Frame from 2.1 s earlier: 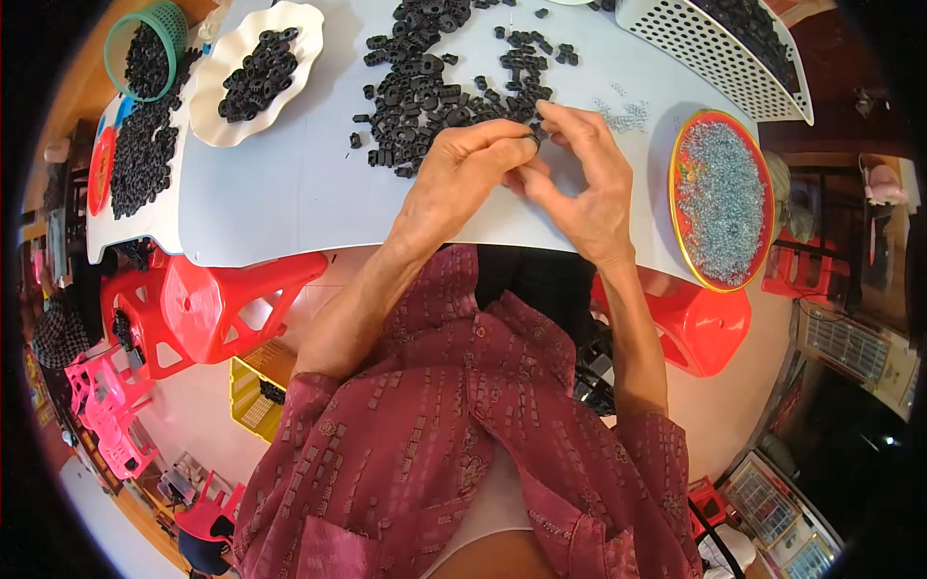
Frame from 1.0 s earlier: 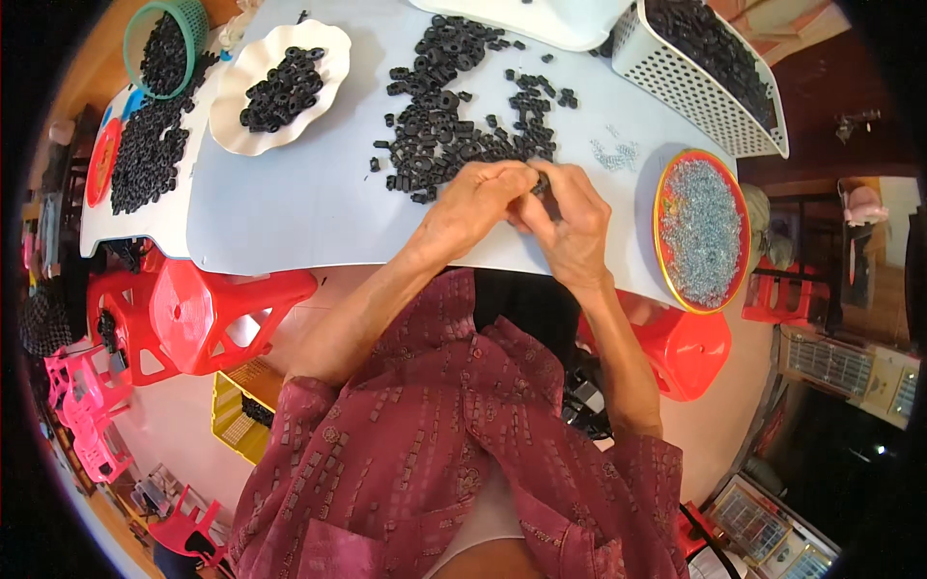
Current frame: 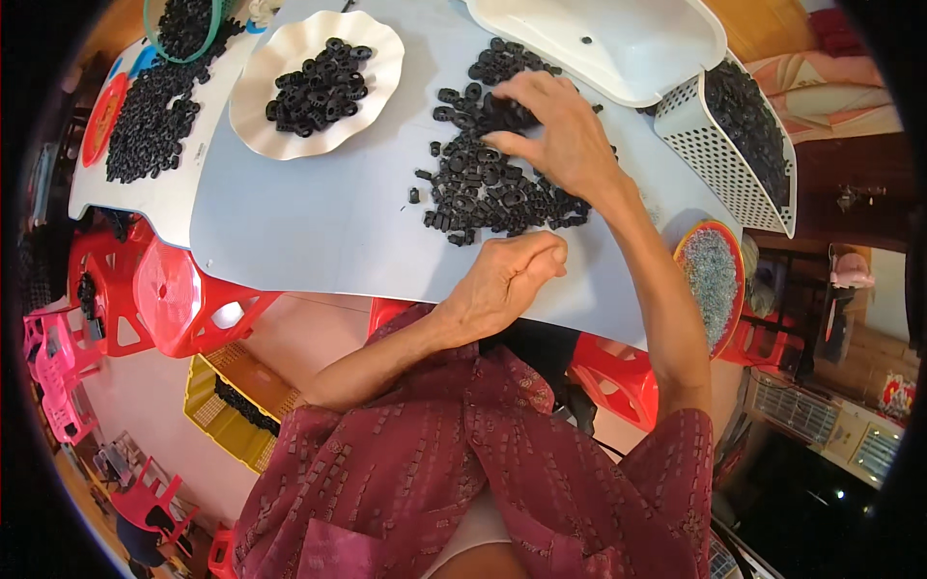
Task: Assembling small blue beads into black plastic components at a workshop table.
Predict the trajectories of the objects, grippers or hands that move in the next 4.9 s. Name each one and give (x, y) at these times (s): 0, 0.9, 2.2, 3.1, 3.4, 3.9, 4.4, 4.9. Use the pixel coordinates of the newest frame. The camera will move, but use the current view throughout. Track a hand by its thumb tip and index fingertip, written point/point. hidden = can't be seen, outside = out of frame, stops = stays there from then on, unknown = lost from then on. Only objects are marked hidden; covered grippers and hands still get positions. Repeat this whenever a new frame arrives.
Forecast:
black oval plastic housing: hidden (552, 162) (566, 237) (571, 238) (572, 241) (570, 234) (572, 251) (575, 258)
left hand: (559, 256)/(553, 264) (556, 257)/(554, 255) (564, 245)/(573, 232) (569, 250)/(577, 232) (569, 252)/(578, 235) (566, 246)/(575, 238) (568, 264)/(571, 253) (574, 270)/(574, 257)
right hand: (501, 131)/(505, 95) (560, 169)/(558, 150) (612, 226)/(608, 214) (598, 238)/(587, 227) (594, 243)/(594, 242) (587, 230)/(580, 227) (601, 159)/(599, 150) (577, 139)/(565, 125)

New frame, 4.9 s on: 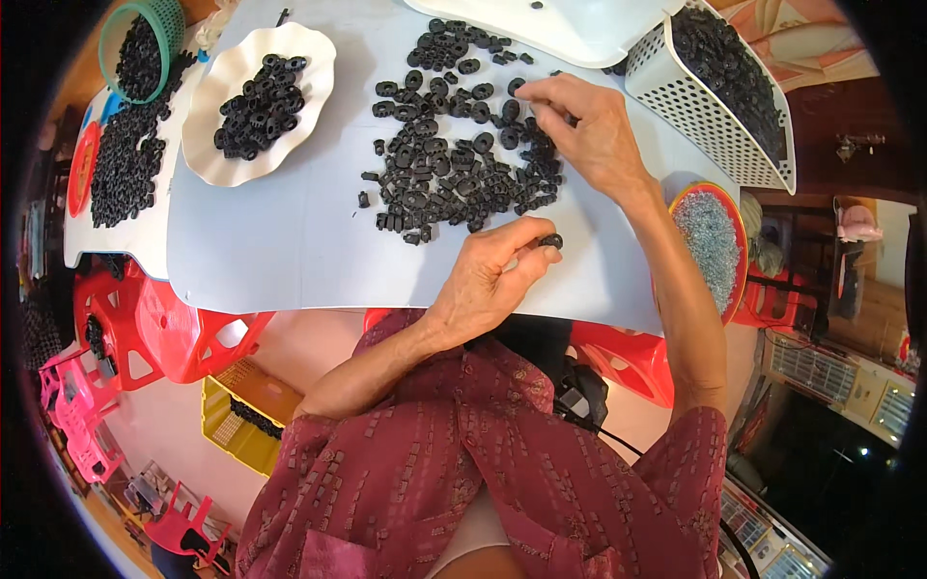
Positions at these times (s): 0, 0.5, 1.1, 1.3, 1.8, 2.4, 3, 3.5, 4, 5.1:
black oval plastic housing: (550, 242) (547, 235) (535, 213) (536, 214) (539, 218) (542, 220) (542, 220) (544, 222) (554, 220) (549, 216)
small black plastic plunger: hidden (535, 134) (564, 223) (566, 225) (564, 206) (549, 207) (552, 214) (551, 216) (559, 213) (544, 206)
left hand: (549, 255)/(550, 241) (545, 251)/(548, 236) (531, 225)/(542, 212) (530, 226)/(541, 213) (533, 229)/(544, 213) (538, 230)/(548, 219) (540, 232)/(545, 215) (538, 233)/(547, 217) (546, 230)/(555, 219) (537, 218)/(546, 222)
right hand: (540, 113)/(525, 100) (546, 137)/(537, 126) (580, 221)/(576, 207) (578, 231)/(573, 214) (566, 218)/(563, 202) (562, 216)/(555, 206) (566, 226)/(554, 206) (562, 226)/(555, 209) (568, 223)/(566, 210) (530, 238)/(556, 196)

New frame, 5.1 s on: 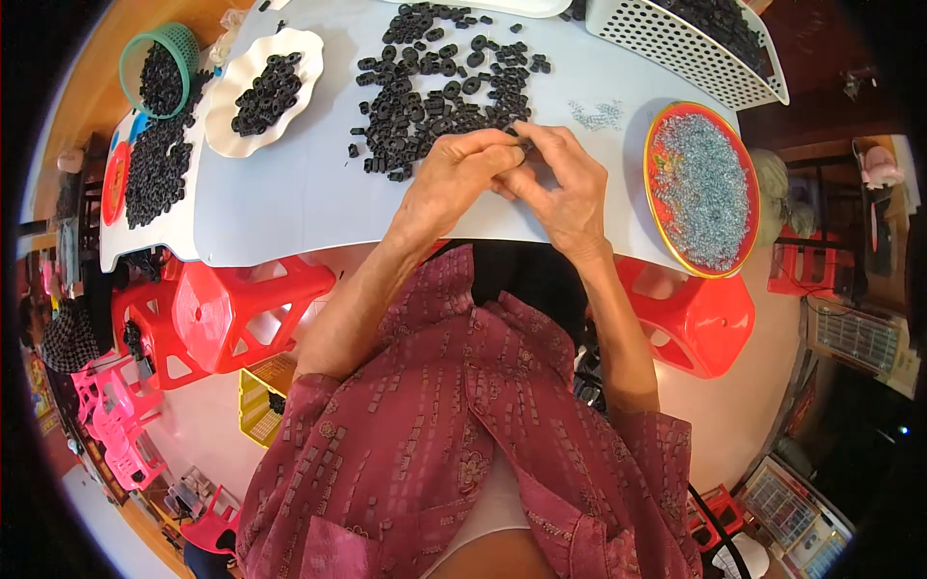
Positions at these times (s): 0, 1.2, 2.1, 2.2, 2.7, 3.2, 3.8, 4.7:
black oval plastic housing: (479, 43) (479, 43) (477, 44) (478, 41) (482, 117) (506, 142) (504, 150) (498, 145)
tiny silvery blue bead: hidden hidden hidden hidden hidden hidden (572, 90) (506, 140)
left hand: (508, 146)/(523, 154) (488, 138)/(518, 166) (507, 172)/(523, 190) (507, 173)/(523, 187) (489, 139)/(486, 112) (508, 159)/(512, 138) (501, 162)/(512, 152) (500, 158)/(512, 152)
right hand: (508, 169)/(522, 124) (520, 160)/(527, 133) (496, 55)/(485, 42) (495, 54)/(486, 39) (500, 131)/(498, 118) (523, 153)/(533, 149) (573, 93)/(570, 86) (518, 145)/(515, 134)

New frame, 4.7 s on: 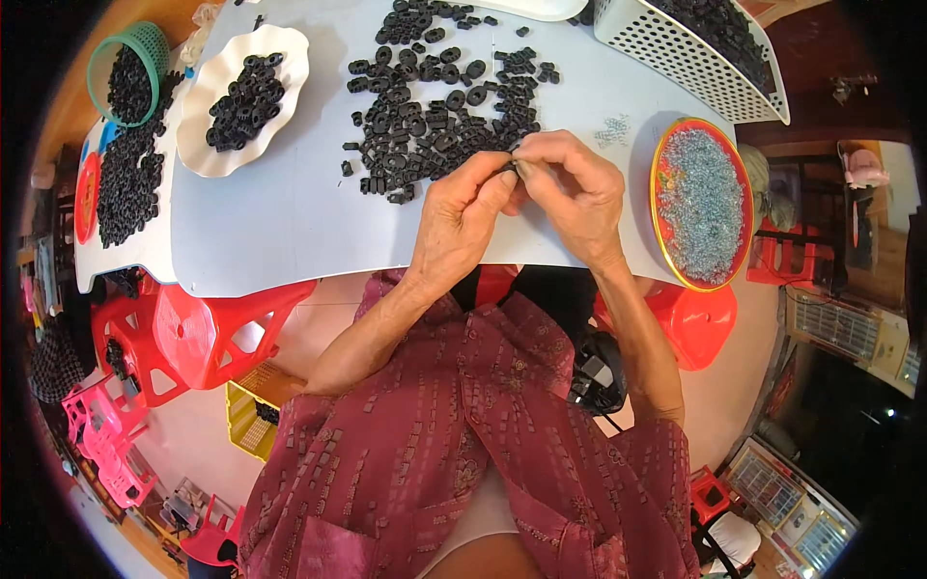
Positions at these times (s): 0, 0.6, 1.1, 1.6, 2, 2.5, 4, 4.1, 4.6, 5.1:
black oval plastic housing: (508, 168) (508, 175) (509, 177) (501, 166) (519, 172) (520, 170) (533, 168) (532, 163) (527, 173) (530, 174)
small black plastic plunger: hidden hidden (470, 81) (514, 139) (524, 166) (518, 157) (530, 157) (531, 150) (527, 161) (530, 165)
right hand: (527, 165)/(523, 153) (506, 79)/(498, 69) (485, 85)/(478, 69) (519, 145)/(524, 137) (537, 178)/(532, 166) (535, 165)/(519, 152) (542, 168)/(539, 152) (535, 174)/(539, 145) (515, 188)/(526, 146) (517, 188)/(530, 149)

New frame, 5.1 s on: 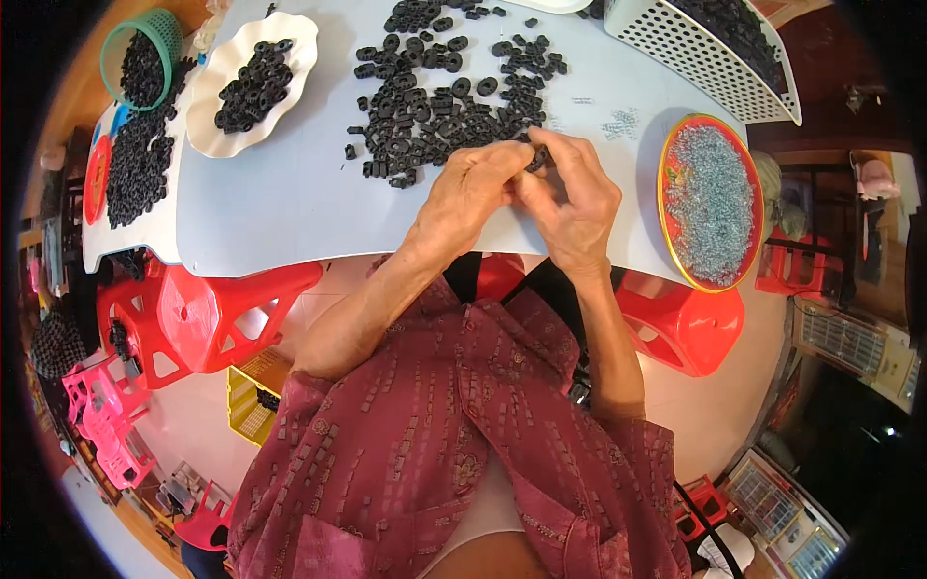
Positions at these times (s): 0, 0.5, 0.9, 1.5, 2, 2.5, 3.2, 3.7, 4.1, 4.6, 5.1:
black oval plastic housing: (501, 49) (501, 49) (501, 49) (501, 49) (505, 53) (519, 141) (527, 156) (524, 153) (531, 157) stops
left hand: (517, 151)/(525, 182) (514, 148)/(526, 178) (513, 140)/(537, 168) (516, 159)/(527, 183) (517, 164)/(532, 175) (514, 153)/(520, 139) (520, 162)/(525, 148) (523, 164)/(530, 147) (526, 167)/(534, 151) (526, 169)/(533, 156) (530, 174)/(536, 160)
right hand: (524, 177)/(539, 137) (524, 175)/(537, 137) (528, 175)/(541, 140) (628, 9)/outside (514, 53)/(505, 38) (537, 150)/(537, 134) (573, 126)/(572, 110) (556, 139)/(552, 124) (548, 152)/(547, 139) (555, 98)/(551, 94) (520, 71)/(510, 62)

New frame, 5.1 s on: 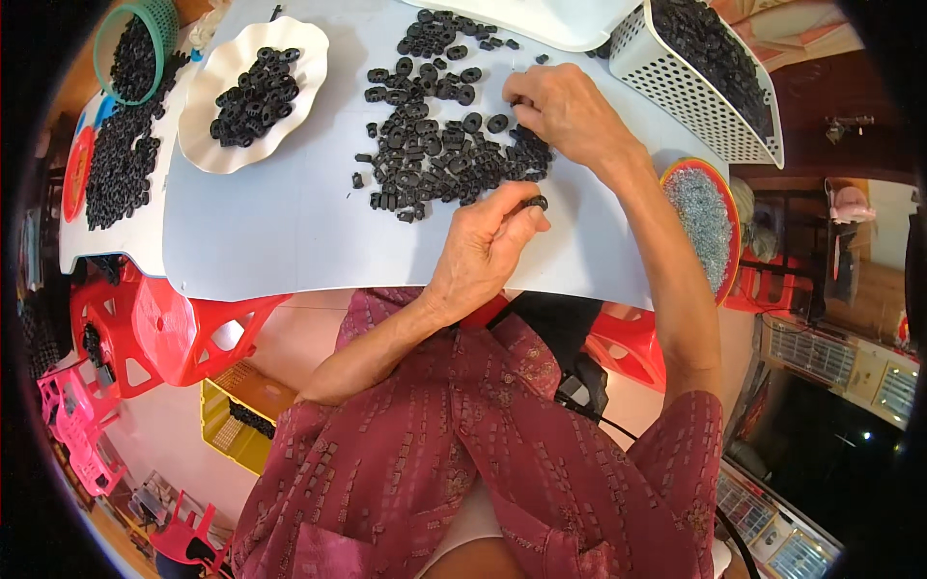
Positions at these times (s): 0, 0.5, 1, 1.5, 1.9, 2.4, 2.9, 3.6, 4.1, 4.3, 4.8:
black oval plastic housing: (535, 203) (536, 200) (545, 204) (543, 203) (541, 192) (547, 200) (541, 199) (552, 198) (547, 197) (549, 199) (557, 195)
small black plastic plunger: (513, 101) (542, 185) (543, 192) (542, 191) (536, 178) (541, 180) (540, 181) (549, 184) (546, 181) (547, 185) (554, 182)
left hand: (533, 213)/(537, 198) (527, 206)/(537, 193) (531, 209)/(539, 196) (529, 208)/(533, 194) (524, 195)/(527, 185) (526, 200)/(534, 189) (527, 195)/(538, 192) (532, 196)/(537, 195) (531, 193)/(540, 196) (532, 197)/(540, 196) (543, 191)/(545, 180)
right hand: (526, 106)/(517, 96) (547, 190)/(545, 179) (559, 198)/(549, 185) (556, 202)/(552, 188) (549, 194)/(546, 178) (552, 193)/(550, 179) (551, 194)/(548, 181) (558, 189)/(557, 178) (557, 189)/(552, 174) (557, 192)/(553, 177) (563, 186)/(560, 175)

